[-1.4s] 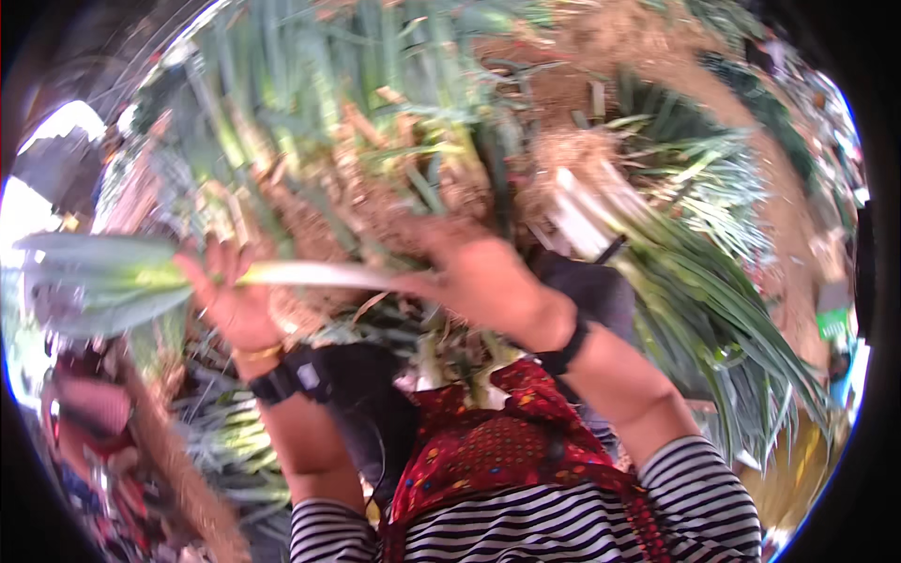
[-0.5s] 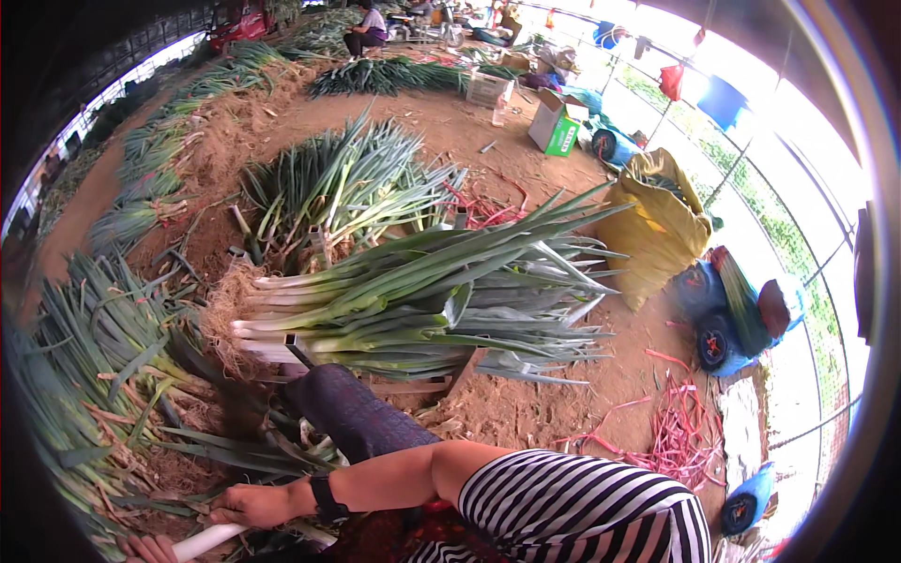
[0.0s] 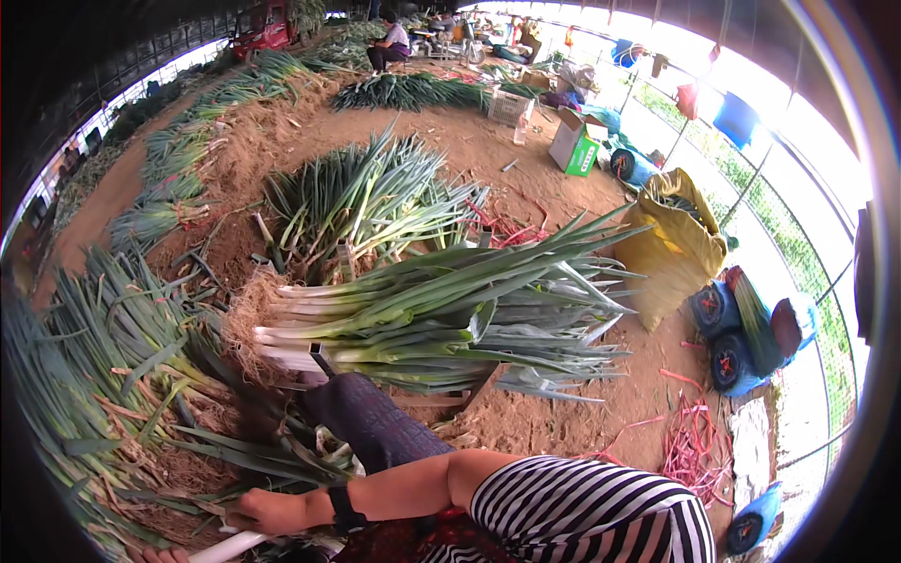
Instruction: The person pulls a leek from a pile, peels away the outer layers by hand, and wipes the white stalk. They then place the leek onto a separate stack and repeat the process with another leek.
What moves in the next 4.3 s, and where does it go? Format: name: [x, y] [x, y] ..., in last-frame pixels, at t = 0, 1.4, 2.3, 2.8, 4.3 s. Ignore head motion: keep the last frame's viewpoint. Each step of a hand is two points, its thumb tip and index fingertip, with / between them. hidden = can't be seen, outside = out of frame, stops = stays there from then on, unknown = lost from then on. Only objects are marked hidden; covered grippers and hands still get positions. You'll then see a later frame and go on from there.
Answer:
leek with curved white stalk: [211, 553] [185, 561] [139, 560] [140, 539] [53, 397]
right hand: [232, 523]/[242, 526] [289, 530]/[290, 524] [264, 496]/[258, 508] [263, 495]/[261, 510] [224, 461]/[198, 428]

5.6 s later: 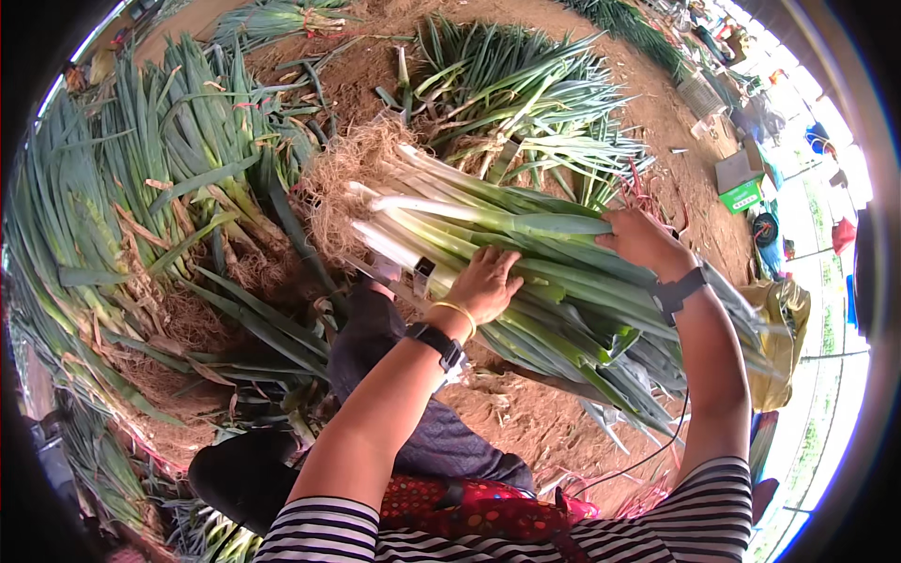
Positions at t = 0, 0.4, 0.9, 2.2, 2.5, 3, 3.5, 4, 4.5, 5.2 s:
leek with curved white stalk: [504, 221] [484, 223] [487, 240] hidden hidden hidden hidden hidden hidden hidden
thick leek with broad green leaves: hidden hidden hidden hidden hidden hidden [149, 290] [150, 331] [110, 405] [119, 473]
left hand: [521, 279]/[513, 251] [514, 287]/[512, 256] [445, 217]/[440, 189] [150, 335]/[160, 320] [130, 355]/[137, 339] [118, 370]/[122, 356] [132, 350]/[143, 337] [126, 362]/[118, 302] [114, 403]/[95, 374] [95, 471]/[98, 424]
right hand: [605, 240]/[609, 224] [549, 245]/[551, 214] [550, 264]/[549, 245] [178, 371]/[178, 334] [152, 291]/[162, 271] [151, 259]/[162, 253] [196, 373]/[210, 349] [280, 434]/[256, 365] [169, 401]/[166, 392] [319, 545]/[325, 532]

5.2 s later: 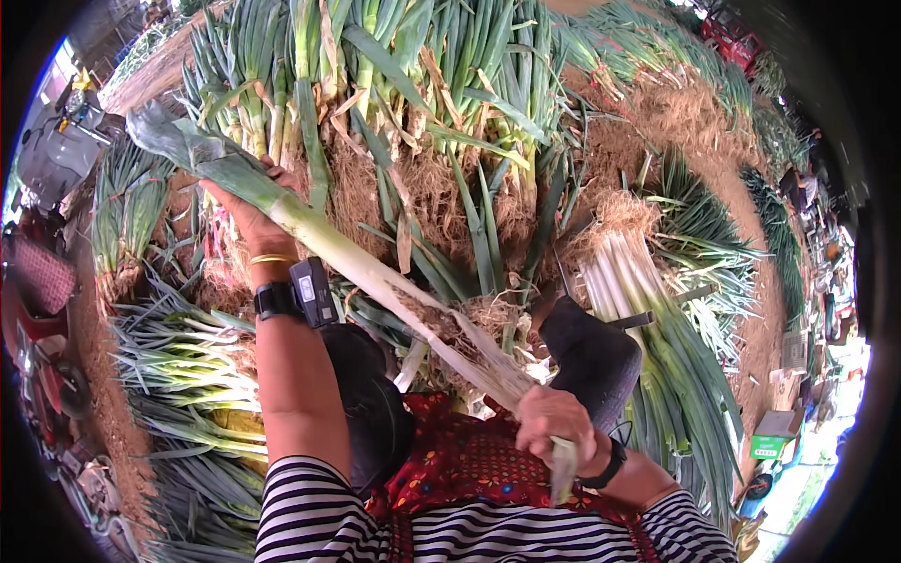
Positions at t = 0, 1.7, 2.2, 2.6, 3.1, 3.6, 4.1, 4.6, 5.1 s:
thick leek with broad green leaves: [296, 215] [285, 188] [285, 190] [321, 187] [333, 187] [311, 199] [279, 211] [243, 228] [274, 220]
left hand: [200, 182]/[265, 158] [284, 152]/[283, 144] [272, 154]/[273, 146] [314, 151]/[318, 135] [292, 168]/[337, 134] [295, 147]/[304, 145] [266, 156]/[259, 164] [180, 205]/[197, 161] [245, 170]/[253, 172]
right hand: [526, 451]/[529, 442] [480, 284]/[485, 268] [453, 295]/[466, 249] [384, 239]/[389, 233] [465, 197]/[442, 217] [525, 264]/[504, 312] [605, 395]/[569, 395] [420, 302]/[425, 245] [409, 290]/[408, 274]

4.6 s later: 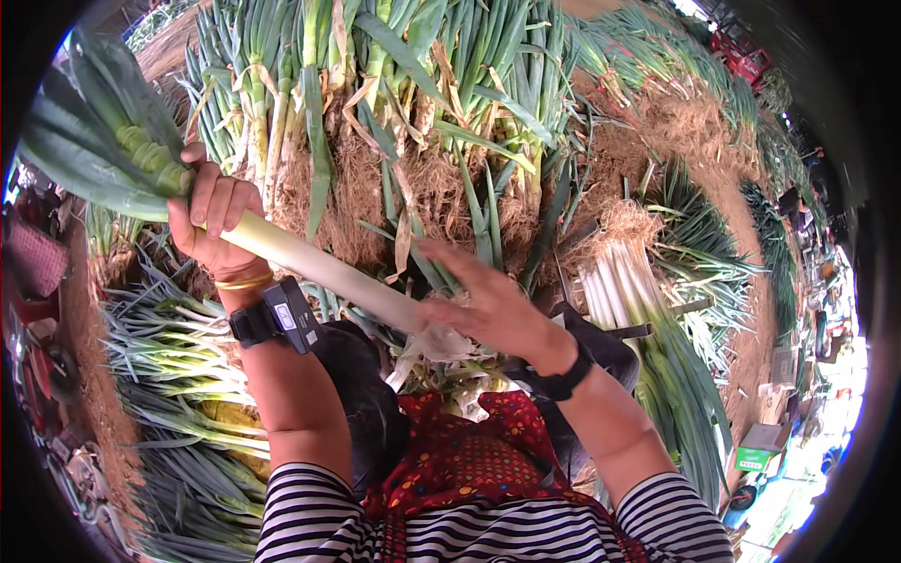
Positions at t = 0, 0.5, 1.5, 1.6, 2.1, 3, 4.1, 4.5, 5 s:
thick leek with broad green leaves: [239, 225] [272, 216] [289, 216] [291, 217] [286, 232] [280, 224] [258, 234] [343, 270] [358, 299]
left hand: [172, 199]/[192, 151] [242, 161]/[250, 163] [241, 163]/[254, 139] [237, 167]/[255, 140] [221, 188]/[246, 142] [264, 166]/[251, 139] [192, 239]/[232, 185] [325, 276]/[316, 230] [313, 320]/[357, 239]
right hand: [423, 308]/[429, 248] [410, 294]/[408, 276] [449, 296]/[448, 284] [447, 301]/[448, 288] [451, 311]/[447, 305] [496, 331]/[493, 318] [490, 343]/[498, 338] [356, 309]/[373, 249] [402, 254]/[394, 271]

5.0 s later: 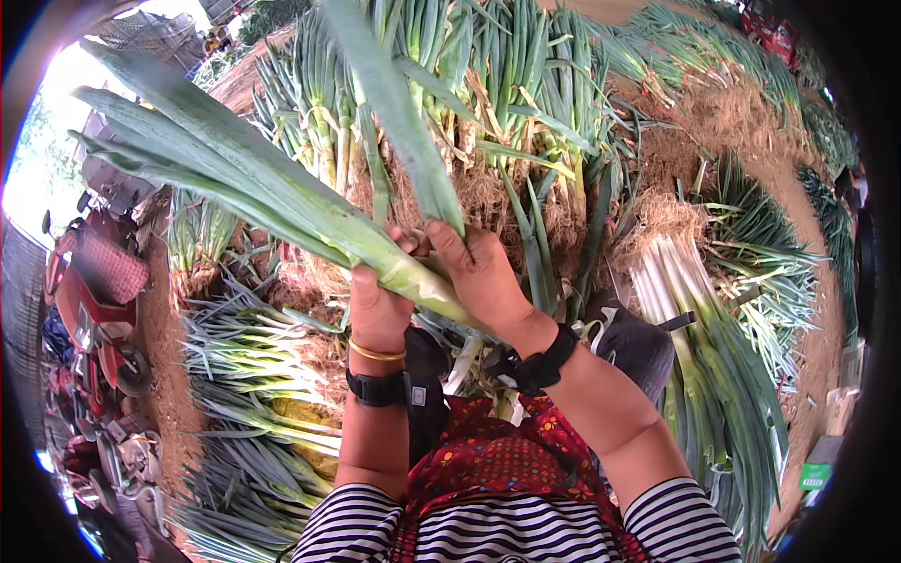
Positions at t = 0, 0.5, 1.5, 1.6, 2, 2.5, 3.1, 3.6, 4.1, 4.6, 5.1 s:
thick leek with broad green leaves: [394, 267] [341, 262] [362, 272] [365, 277] [395, 266] [393, 277] [301, 279] [291, 283] [291, 290] [291, 302] [235, 340]
left hand: [355, 274]/[394, 224] [336, 234]/[326, 205] [266, 249]/[319, 181] [261, 258]/[311, 184] [405, 252]/[444, 250] [388, 253]/[434, 267] [293, 262]/[320, 242] [303, 271]/[283, 246] [303, 276]/[286, 253] [297, 283]/[290, 273] [230, 320]/[223, 315]
right hand: [427, 233]/[429, 253] [588, 198]/[575, 215] [444, 297]/[443, 290] [454, 288]/[453, 289] [511, 254]/[502, 265] [579, 262]/[571, 270] [571, 273]/[580, 260] [466, 315]/[458, 271] [475, 308]/[471, 298] [509, 263]/[506, 253] [535, 242]/[533, 216]

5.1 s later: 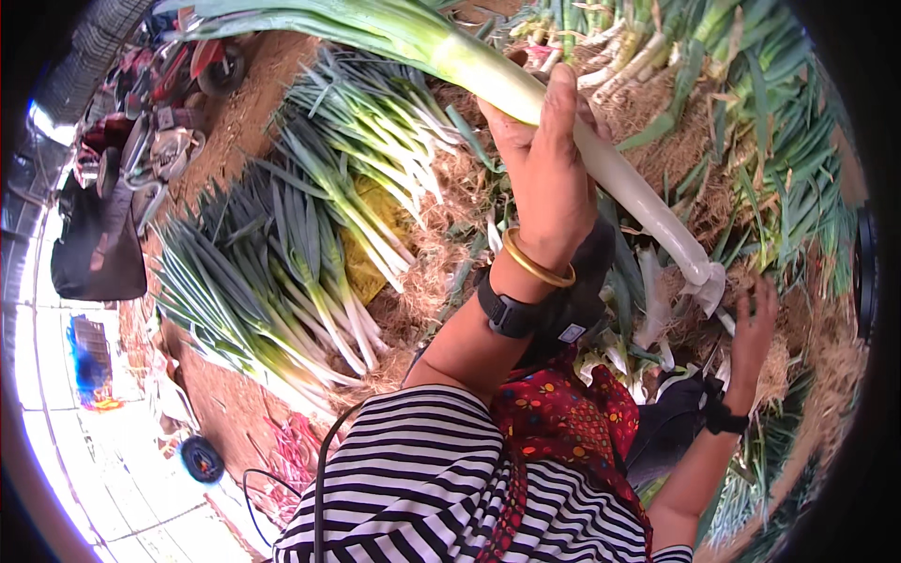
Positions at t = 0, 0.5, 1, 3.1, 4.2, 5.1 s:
thick leek with broad green leaves: [521, 96] [382, 129] [316, 161] [297, 335] hidden hidden
left hand: [563, 75]/[522, 58] [365, 86]/[372, 96] [312, 127]/[317, 127] [335, 338]/[328, 345] [447, 127]/[447, 116] [715, 158]/[708, 152]
right hand: [749, 292]/[760, 273] [659, 285]/[663, 265] [519, 279]/[521, 258] [702, 307]/[704, 292] [705, 306]/[709, 296] [612, 313]/[610, 294]

